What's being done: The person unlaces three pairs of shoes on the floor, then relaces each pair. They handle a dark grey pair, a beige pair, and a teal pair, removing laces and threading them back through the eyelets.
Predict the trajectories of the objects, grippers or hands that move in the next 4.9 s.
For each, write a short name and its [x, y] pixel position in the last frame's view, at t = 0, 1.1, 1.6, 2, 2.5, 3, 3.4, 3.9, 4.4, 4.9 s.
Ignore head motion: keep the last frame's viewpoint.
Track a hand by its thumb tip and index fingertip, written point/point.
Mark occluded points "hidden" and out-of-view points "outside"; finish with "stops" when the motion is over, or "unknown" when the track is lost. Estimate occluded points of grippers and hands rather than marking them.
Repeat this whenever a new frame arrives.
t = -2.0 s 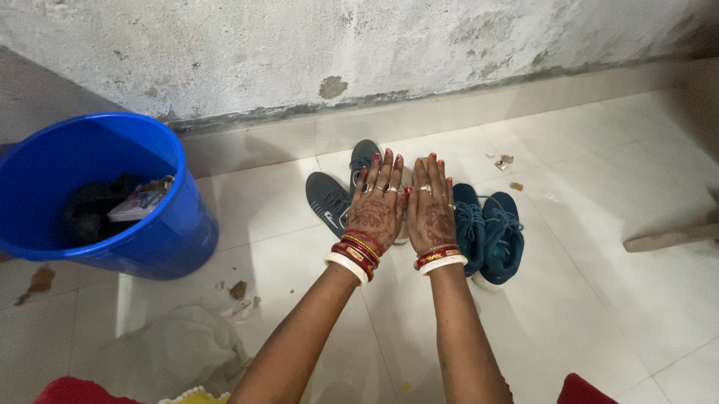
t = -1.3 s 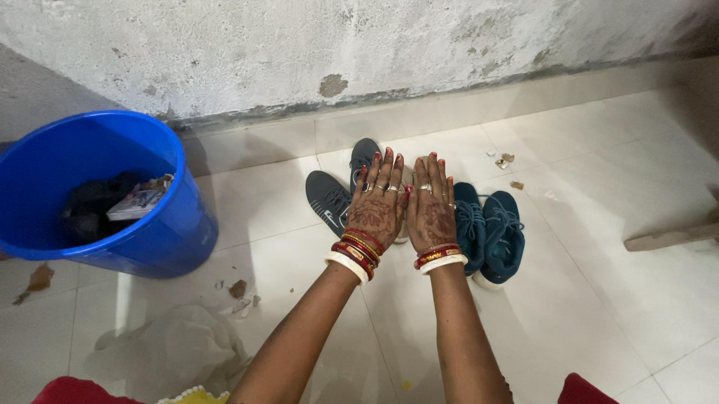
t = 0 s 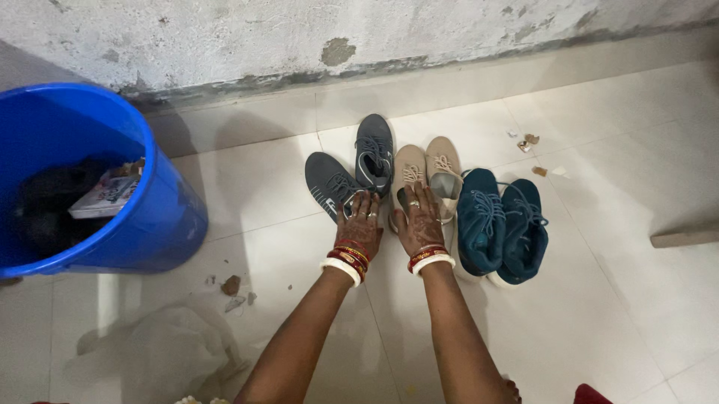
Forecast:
dark grey sneaker: [335, 189] [352, 231] [360, 239] [362, 237] [365, 238] [364, 242] stops
beige sneaker: [410, 180] [404, 205] [397, 212] stops
dark grey shoelace: [339, 185] [356, 227] [368, 242] [370, 246] [369, 247] [366, 245] [373, 239] [368, 248] [370, 239] [361, 248]
left hand: [381, 229]/[375, 194] [385, 274]/[388, 263] [383, 300]/[385, 291] [385, 279]/[385, 273] [355, 247]/[374, 245] [350, 251]/[371, 260] [350, 252]/[371, 263] stops
right hand: [399, 211]/[409, 186] [393, 227]/[396, 221] [383, 266]/[378, 247] [382, 245]/[388, 235] [381, 251]/[380, 232] [388, 236]/[386, 230] [436, 193]/[439, 184] [379, 258]/[386, 248] [416, 195]/[412, 208] [379, 248]/[377, 246]

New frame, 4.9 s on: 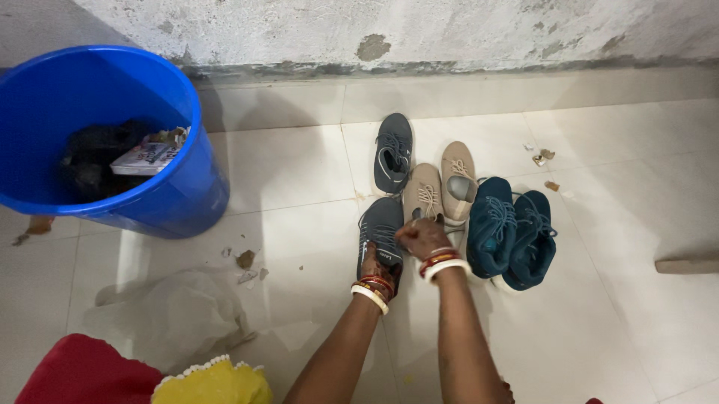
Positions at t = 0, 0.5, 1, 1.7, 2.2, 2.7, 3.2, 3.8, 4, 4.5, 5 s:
dark grey shoelace: [390, 233] [388, 234] [387, 228] [381, 231] [390, 234] [412, 250] [389, 233] [396, 225] [404, 215] [396, 225] [387, 230]
left hand: [364, 244]/[386, 260] [371, 244]/[396, 246] [366, 241]/[376, 256] [366, 239]/[388, 236] [358, 244]/[368, 251] [355, 241]/[372, 255] [360, 238]/[379, 249] [362, 241]/[374, 247] [361, 241]/[374, 249] [362, 237]/[372, 245] [365, 237]/[394, 236]
right hand: [401, 238]/[399, 236] [390, 245]/[393, 244] [407, 193]/[401, 211] [383, 244]/[384, 237] [418, 209]/[411, 223] [447, 211]/[455, 199] [389, 241]/[393, 238] [423, 184]/[411, 200] [443, 182]/[434, 188] [404, 221]/[403, 219] [378, 245]/[387, 244]

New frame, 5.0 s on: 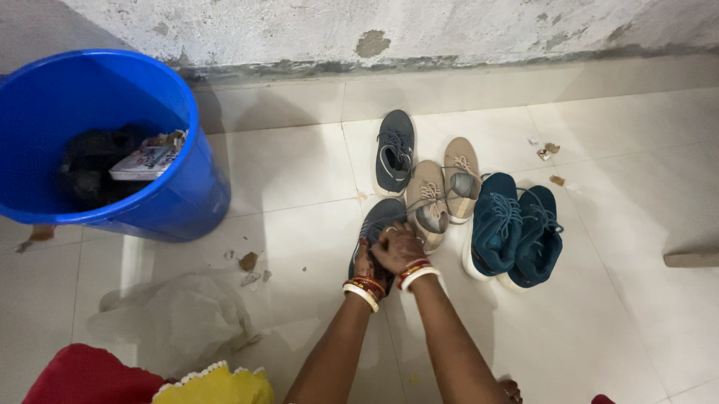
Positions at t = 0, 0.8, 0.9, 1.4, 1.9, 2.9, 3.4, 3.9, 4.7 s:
dark grey shoelace: [384, 228] [410, 242] [407, 240] [386, 229] [387, 231] [405, 217] [404, 211] [403, 219] [513, 223]
left hand: [363, 235]/[392, 233] [354, 235]/[362, 246] [355, 237]/[360, 243] [356, 238]/[367, 248] [356, 240]/[367, 241] [356, 239]/[370, 256] [351, 244]/[369, 265] [358, 240]/[373, 253] [350, 239]/[363, 257]
right hand: [375, 243]/[384, 242] [443, 220]/[459, 219] [434, 245]/[451, 243] [388, 234]/[391, 234] [390, 237]/[392, 239] [450, 175]/[439, 170] [419, 204]/[423, 208] [385, 242]/[389, 237] [641, 204]/[637, 205]

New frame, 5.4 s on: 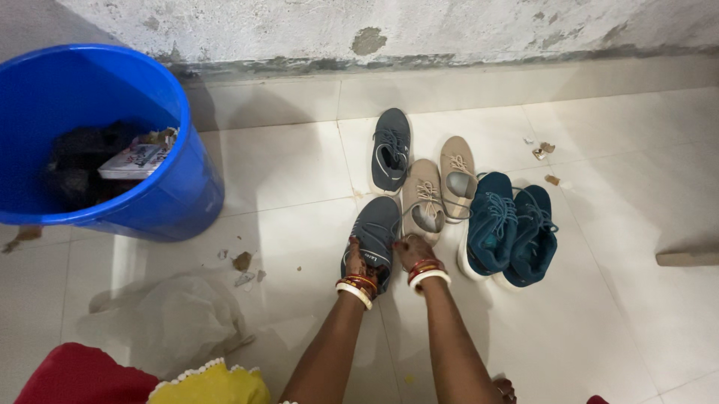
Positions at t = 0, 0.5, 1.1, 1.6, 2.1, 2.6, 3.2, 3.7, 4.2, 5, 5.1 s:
dark grey sneaker: [373, 236] [371, 233] [370, 229] [359, 216] [353, 210] [352, 206] [347, 198] [344, 193] [340, 200] [340, 214] [340, 214]
dark grey sneaker: [390, 150] [390, 150] [390, 150] [390, 150] [390, 150] [390, 150] [390, 150] [392, 145] [384, 199] [385, 212] [384, 214]
dark grey shoelace: [401, 226] [431, 191] [403, 187] [394, 201] [375, 199] [365, 201] [360, 198] [337, 196] stops
dark grey shoelace: [389, 137] [389, 137] [389, 137] [389, 137] [389, 137] [389, 137] [389, 137] [389, 137] [385, 192] [389, 219] [388, 219]
left hand: [349, 239]/[360, 252] [348, 238]/[357, 248] [343, 234]/[360, 243] [330, 229]/[353, 231] [323, 215]/[348, 213] [329, 218]/[347, 223] [322, 203]/[339, 212] [323, 199]/[334, 205] [325, 206]/[335, 214] [388, 240]/[397, 242] [386, 240]/[395, 241]
right hand: [395, 243]/[400, 243] [455, 177]/[446, 173] [430, 165]/[418, 150] [425, 176]/[401, 184] [385, 166]/[369, 184] [393, 186]/[388, 182] [401, 204]/[400, 195] [387, 189]/[392, 158] [404, 221]/[406, 221] [390, 235]/[397, 230] [392, 229]/[396, 225]

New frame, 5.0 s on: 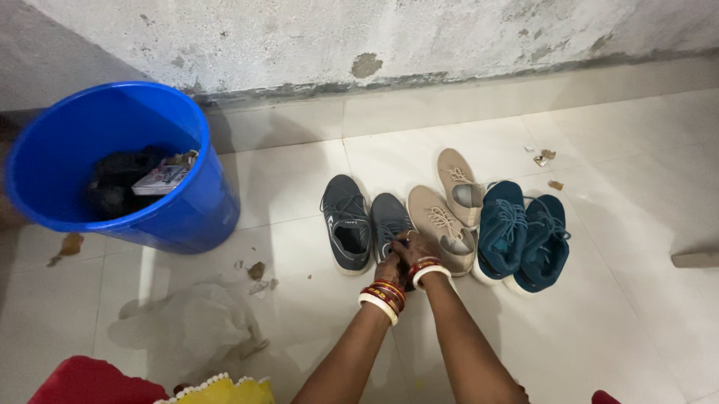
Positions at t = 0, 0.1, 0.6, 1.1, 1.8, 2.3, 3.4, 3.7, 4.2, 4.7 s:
dark grey shoelace: [393, 231] [393, 231] [408, 232] [396, 227] [391, 213] [384, 223] [387, 227] [386, 226] [403, 205] [400, 221]
left hand: [394, 251]/[403, 254] [391, 252]/[401, 252] [383, 249]/[397, 255] [374, 251]/[392, 245] [372, 245]/[389, 249] [381, 246]/[406, 242] [379, 245]/[388, 246] [401, 255]/[383, 251] [384, 248]/[378, 254] [366, 243]/[392, 249]
right hand: [395, 246]/[401, 241] [396, 240]/[400, 237] [453, 201]/[451, 197] [401, 242]/[400, 236] [406, 197]/[402, 197] [395, 236]/[397, 233] [391, 225]/[397, 240] [389, 227]/[390, 236] [444, 174]/[440, 160] [388, 238]/[389, 234]

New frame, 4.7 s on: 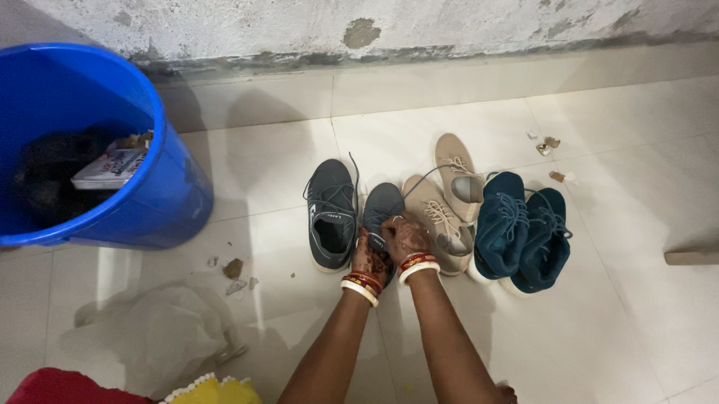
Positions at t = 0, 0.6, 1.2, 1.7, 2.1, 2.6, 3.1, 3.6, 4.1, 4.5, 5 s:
dark grey shoelace: [397, 210] [427, 219] [410, 205] [406, 202] [414, 208] [413, 189] [413, 205] [412, 207] [433, 206] [426, 206] [422, 206]
left hand: [358, 230]/[385, 236] [353, 233]/[367, 239] [355, 235]/[381, 236] [359, 233]/[385, 236] [357, 235]/[380, 258] [359, 237]/[387, 251] [360, 237]/[378, 247] [357, 237]/[375, 248] [352, 238]/[371, 252] [354, 237]/[369, 247] [359, 236]/[373, 239]
right hand: [383, 228]/[385, 224] [477, 194]/[475, 179] [386, 230]/[389, 224] [372, 216]/[376, 215] [441, 181]/[441, 161] [445, 175]/[437, 164] [382, 232]/[386, 226] [392, 208]/[391, 225] [492, 188]/[477, 191] [397, 224]/[400, 223] [382, 229]/[389, 226]

